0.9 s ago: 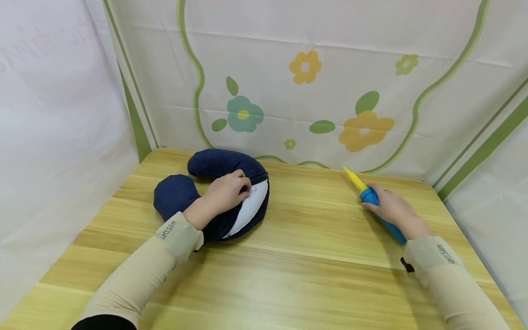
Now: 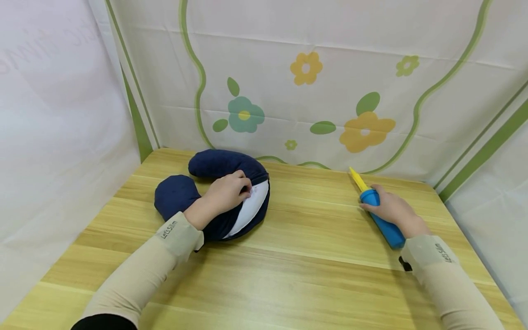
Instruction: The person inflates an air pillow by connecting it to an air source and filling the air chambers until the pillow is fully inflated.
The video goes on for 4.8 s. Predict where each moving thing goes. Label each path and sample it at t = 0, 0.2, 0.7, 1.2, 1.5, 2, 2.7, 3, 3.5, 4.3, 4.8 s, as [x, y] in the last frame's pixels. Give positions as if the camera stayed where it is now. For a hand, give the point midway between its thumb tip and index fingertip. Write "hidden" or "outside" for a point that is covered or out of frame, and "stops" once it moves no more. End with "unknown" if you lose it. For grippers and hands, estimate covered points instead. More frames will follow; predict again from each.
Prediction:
right hand: [369, 195] [370, 195] [374, 195] [376, 195] [379, 192] [372, 174] [324, 165] [299, 167] [266, 182] [254, 187] [257, 185]

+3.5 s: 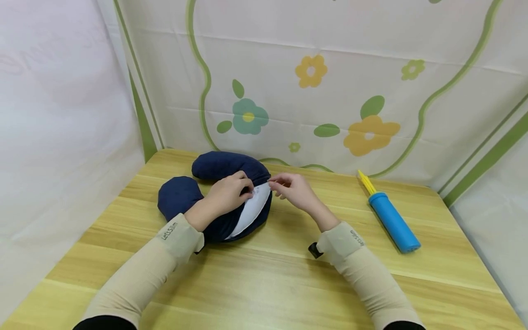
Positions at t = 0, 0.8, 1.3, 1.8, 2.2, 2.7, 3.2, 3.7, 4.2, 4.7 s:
right hand: [269, 184] [258, 189] [261, 187] [261, 186] [260, 187] [257, 190] stops

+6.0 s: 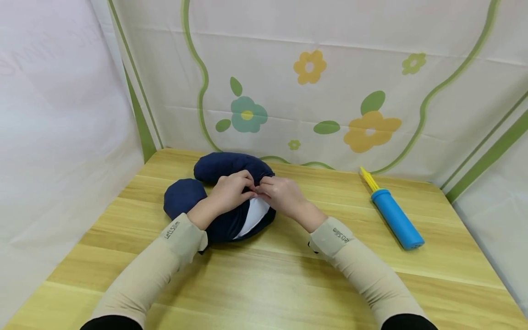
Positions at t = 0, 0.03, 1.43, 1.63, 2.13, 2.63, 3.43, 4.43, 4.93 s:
left hand: [255, 196] [255, 196] [261, 190] [266, 193] [267, 203] [267, 197] [269, 199] [270, 196] [272, 204]
right hand: [256, 195] [256, 195] [279, 189] [281, 186] [278, 183] [278, 180] [276, 184] [283, 192] [289, 188]

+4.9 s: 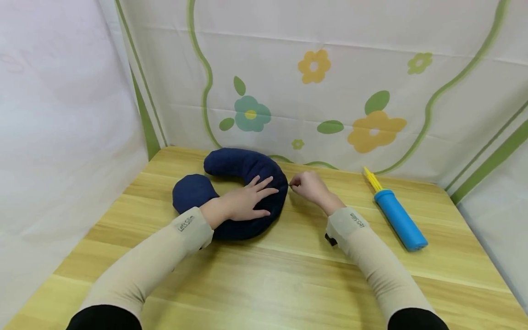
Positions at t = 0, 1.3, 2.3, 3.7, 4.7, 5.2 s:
navy U-shaped inflatable neck pillow: [263, 171] [269, 173] [272, 173] [274, 168] [279, 172] [279, 171]
left hand: [275, 204] [285, 201] [285, 203] [291, 193] [293, 209] [292, 207]
right hand: [291, 188] [299, 188] [299, 203] [300, 208] [312, 201] [309, 214]

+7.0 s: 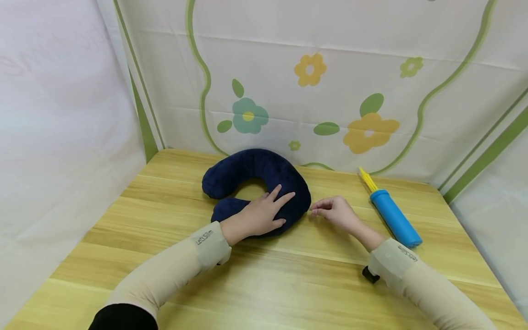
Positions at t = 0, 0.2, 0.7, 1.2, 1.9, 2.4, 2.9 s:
left hand: [290, 208] [291, 208] [298, 207] [303, 202] [272, 171] [239, 175] [248, 184]
right hand: [314, 212] [312, 212] [310, 206] [311, 201] [305, 189] [303, 189] [309, 186]

